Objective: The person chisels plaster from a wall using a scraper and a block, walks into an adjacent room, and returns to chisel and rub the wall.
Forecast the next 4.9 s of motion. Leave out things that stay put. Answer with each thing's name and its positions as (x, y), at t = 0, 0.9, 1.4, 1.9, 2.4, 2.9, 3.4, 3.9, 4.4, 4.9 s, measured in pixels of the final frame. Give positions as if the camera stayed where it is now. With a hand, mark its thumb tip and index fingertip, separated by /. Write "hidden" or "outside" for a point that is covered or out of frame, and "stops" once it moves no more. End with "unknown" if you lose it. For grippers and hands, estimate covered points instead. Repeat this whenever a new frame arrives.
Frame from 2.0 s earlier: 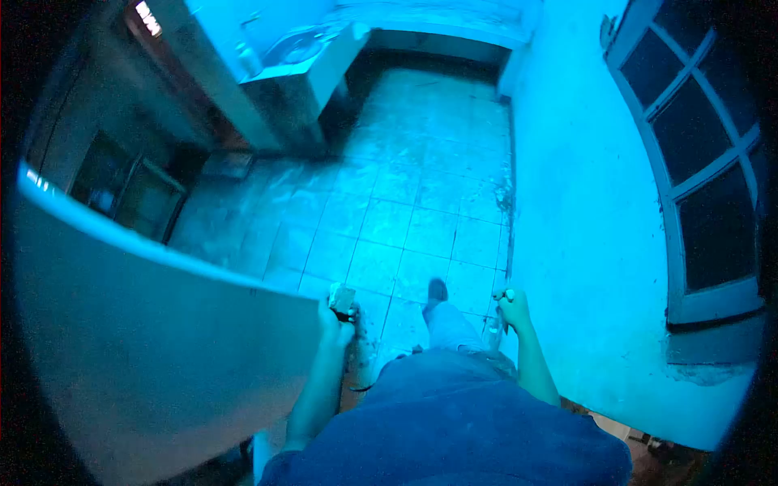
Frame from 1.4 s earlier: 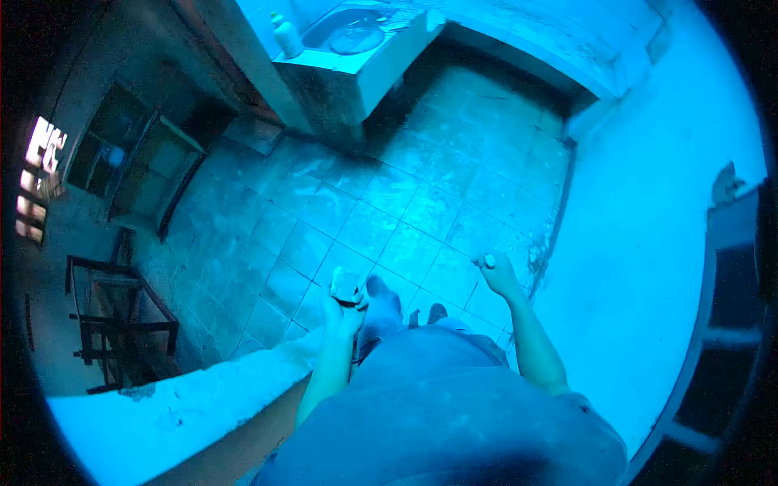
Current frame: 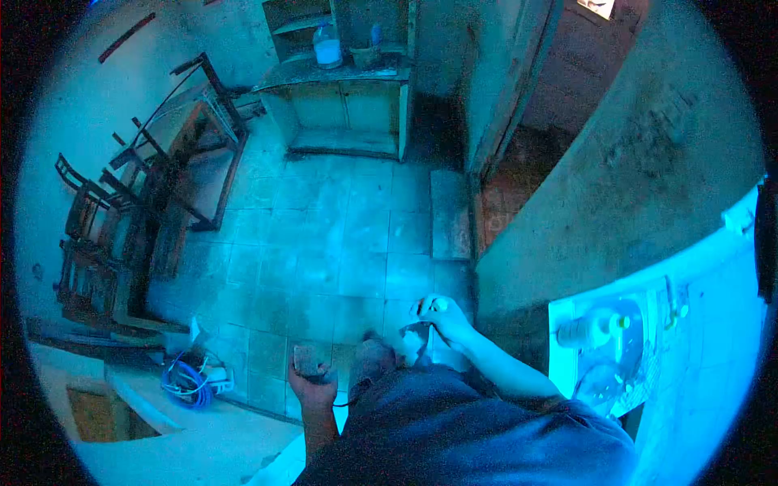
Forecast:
metal scraper with wooden handle: (422, 323) (411, 112) (430, 80) (437, 74) (441, 93) (442, 90) (468, 110) (505, 136) (531, 145) (580, 141)
small gray stone block: (310, 361) (357, 109) (369, 77) (376, 71) (393, 56) (389, 77) (387, 73) (387, 73) (387, 73) hidden
left hand: (289, 356)/(305, 351) (350, 105)/(358, 107) (364, 75)/(369, 76) (371, 71)/(371, 75) (388, 59)/(386, 58) (386, 80)/(384, 74) (386, 96)/(382, 93) (447, 136)/(445, 139) (472, 133)/(468, 135) (497, 121)/(491, 123)
right hand: (422, 318)/(423, 314) (405, 107)/(405, 110) (424, 76)/(426, 80) (434, 69)/(437, 74) (441, 90)/(445, 92) (441, 86)/(444, 91) (464, 106)/(470, 109) (503, 131)/(508, 136) (539, 143)/(539, 150) (580, 137)/(585, 144)

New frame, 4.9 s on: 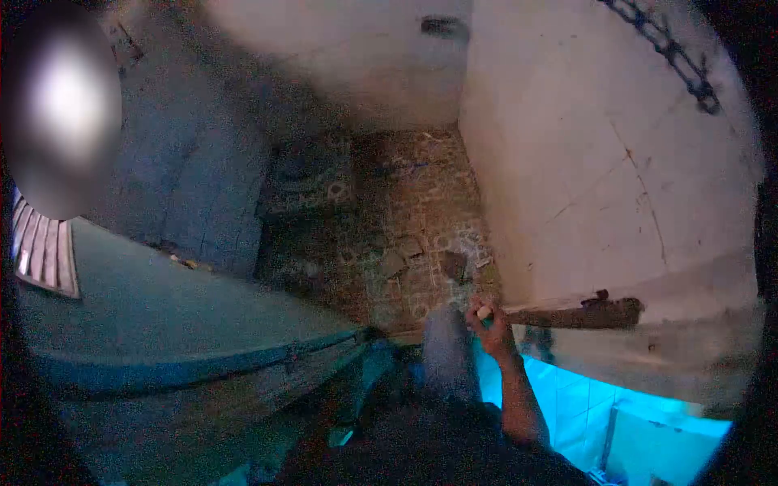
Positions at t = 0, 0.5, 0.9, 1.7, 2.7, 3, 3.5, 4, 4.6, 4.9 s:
metal scraper with wooden handle: (480, 316) (427, 226) (426, 239) (419, 242) (432, 236) (433, 250) (434, 262) (413, 241) (393, 220) (399, 243)
oblong brown tile fragment: (410, 245) (410, 245) (410, 245) (410, 245) (418, 234) (416, 256) (410, 272) (385, 290) (373, 255) (361, 239)
wedge-shaped brown tile fragment: (391, 262) (391, 262) (391, 262) (391, 262) (391, 262) (391, 262) (391, 262) (391, 262) (386, 248) (405, 252)
left hand: (351, 383)/(348, 385) (359, 294)/(357, 298) (380, 279)/(375, 278) (405, 319)/(394, 317) (401, 317)/(389, 314) (389, 236)/(390, 222) (398, 251)/(402, 240) (391, 283)/(384, 277) (382, 253)/(372, 245) (369, 247)/(360, 238)
right hand: (469, 315)/(478, 300) (419, 223)/(425, 222) (419, 235)/(427, 233) (421, 231)/(430, 225) (432, 221)/(421, 226) (434, 236)/(425, 238) (413, 255)/(414, 268) (383, 225)/(386, 217) (384, 213)/(391, 217) (401, 221)/(392, 229)

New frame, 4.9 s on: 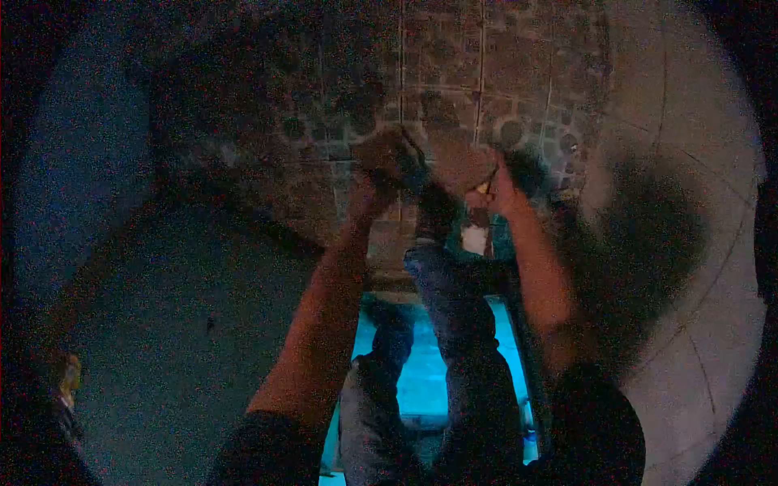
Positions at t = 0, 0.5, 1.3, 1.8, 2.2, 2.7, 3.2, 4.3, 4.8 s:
metal scraper with wooden handle: (478, 216) (473, 381) outside outside outside (573, 480) (604, 459) (649, 441) (637, 444)
oblong brown tile fragment: (382, 153) (390, 251) (390, 251) (390, 251) hidden hidden hidden hidden hidden
wedge-shaped brown tile fragment: (461, 164) (424, 362) (328, 483) outside outside (600, 456) (633, 449) (675, 408) (665, 398)
left hand: (399, 185)/(380, 154) (419, 427)/(405, 406) outside/(344, 482) outside outside (595, 468)/(593, 464) (638, 456)/(631, 455) (680, 414)/(676, 412) (671, 395)/(668, 398)
right hand: (495, 151)/(470, 169) (424, 369)/(424, 356) outside outside outside (569, 475)/(566, 472) (607, 459)/(605, 457) (650, 442)/(650, 439) (641, 443)/(641, 441)

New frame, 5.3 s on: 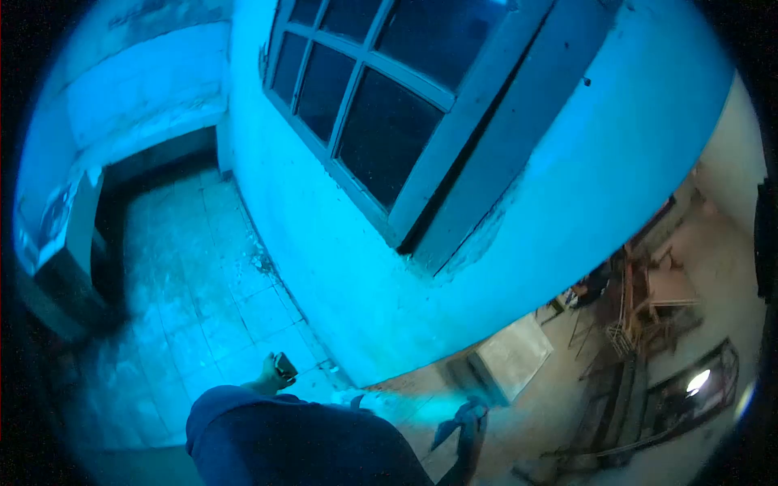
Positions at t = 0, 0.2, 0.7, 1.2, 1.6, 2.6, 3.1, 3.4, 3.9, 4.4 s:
metal scraper with wooden handle: (452, 424) (504, 408) (553, 359) (571, 326) (530, 322) (501, 300) (530, 288) (527, 284) (507, 285) (479, 318)
wedge-shaped brown tile fragment: (284, 366) (314, 383) (371, 402) (432, 434) (439, 413) (499, 391) (488, 386) (486, 366) (499, 367) (459, 394)
left hand: (284, 349)/(295, 355) (316, 361)/(326, 366) (359, 393)/(369, 397) (424, 441)/(422, 427) (432, 422)/(431, 409) (498, 400)/(493, 392) (486, 392)/(482, 386) (480, 367)/(481, 362) (498, 372)/(491, 371) (461, 399)/(454, 399)
right hand: (471, 408)/(469, 406) (508, 398)/(508, 400) (561, 343)/(559, 336) (581, 304)/(577, 304) (532, 332)/(528, 329) (503, 309)/(500, 306) (527, 291)/(526, 288) (520, 279)/(520, 277) (505, 291)/(506, 288) (480, 322)/(479, 320)

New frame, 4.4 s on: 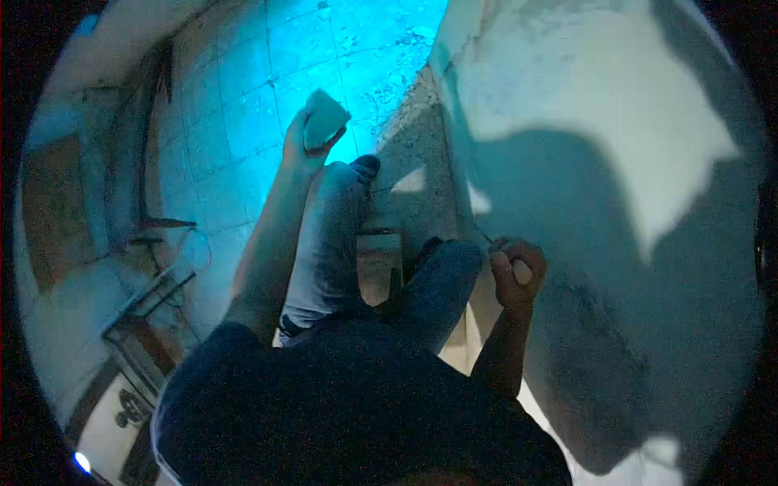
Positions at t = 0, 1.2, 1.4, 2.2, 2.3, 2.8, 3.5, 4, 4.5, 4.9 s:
metal scraper with wooden handle: (503, 255) (468, 452) (451, 448) (528, 371) (525, 367) (430, 331) (417, 386) (418, 380) (455, 382) (414, 331)
wedge-shaped brown tile fragment: (323, 119) (326, 304) (279, 293) (301, 266) (320, 269) (374, 310) (365, 363) (364, 367) (335, 316) (363, 327)
left hand: (309, 107)/(323, 106) (303, 315)/(310, 287) (258, 305)/(263, 276) (283, 243)/(301, 243) (305, 255)/(317, 243) (364, 329)/(353, 294) (349, 384)/(381, 337) (352, 380)/(384, 346) (313, 299)/(360, 309) (344, 298)/(391, 328)
right hand: (490, 254)/(496, 256) outside/(497, 473) (481, 482)/(482, 467) (540, 377)/(541, 373) (531, 367)/(532, 364) (387, 325)/(417, 303) (392, 372)/(380, 374) (388, 371)/(375, 374) (424, 379)/(443, 364) (381, 341)/(396, 307)

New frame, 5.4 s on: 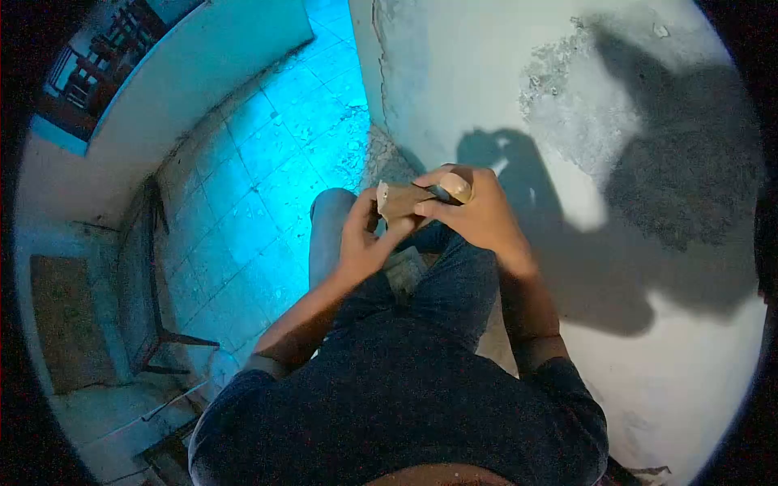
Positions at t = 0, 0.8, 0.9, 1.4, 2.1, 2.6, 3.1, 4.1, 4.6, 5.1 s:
metal scraper with wooden handle: (453, 188) (556, 268) (550, 271) (532, 271) (530, 281) (525, 286) (527, 283) (529, 280) (493, 255) (496, 253)
wedge-shaped brown tile fragment: (402, 200) (509, 61) (481, 58) (493, 64) (496, 67) (478, 66) (483, 66) (488, 75) (486, 82) (481, 85)
left hand: (406, 223)/(395, 186) (511, 69)/(488, 55) (504, 69)/(480, 57) (498, 75)/(478, 65) (499, 77)/(486, 67) (499, 74)/(483, 64) (489, 73)/(471, 63) (483, 83)/(468, 74) (490, 90)/(475, 83) (487, 93)/(474, 86)
right hand: (420, 208)/(426, 185) (548, 249)/(542, 245) (542, 252)/(537, 249) (523, 254)/(519, 254) (518, 263)/(516, 267) (516, 263)/(512, 266) (520, 264)/(517, 267) (510, 271)/(515, 270) (467, 248)/(480, 239) (473, 245)/(483, 241)

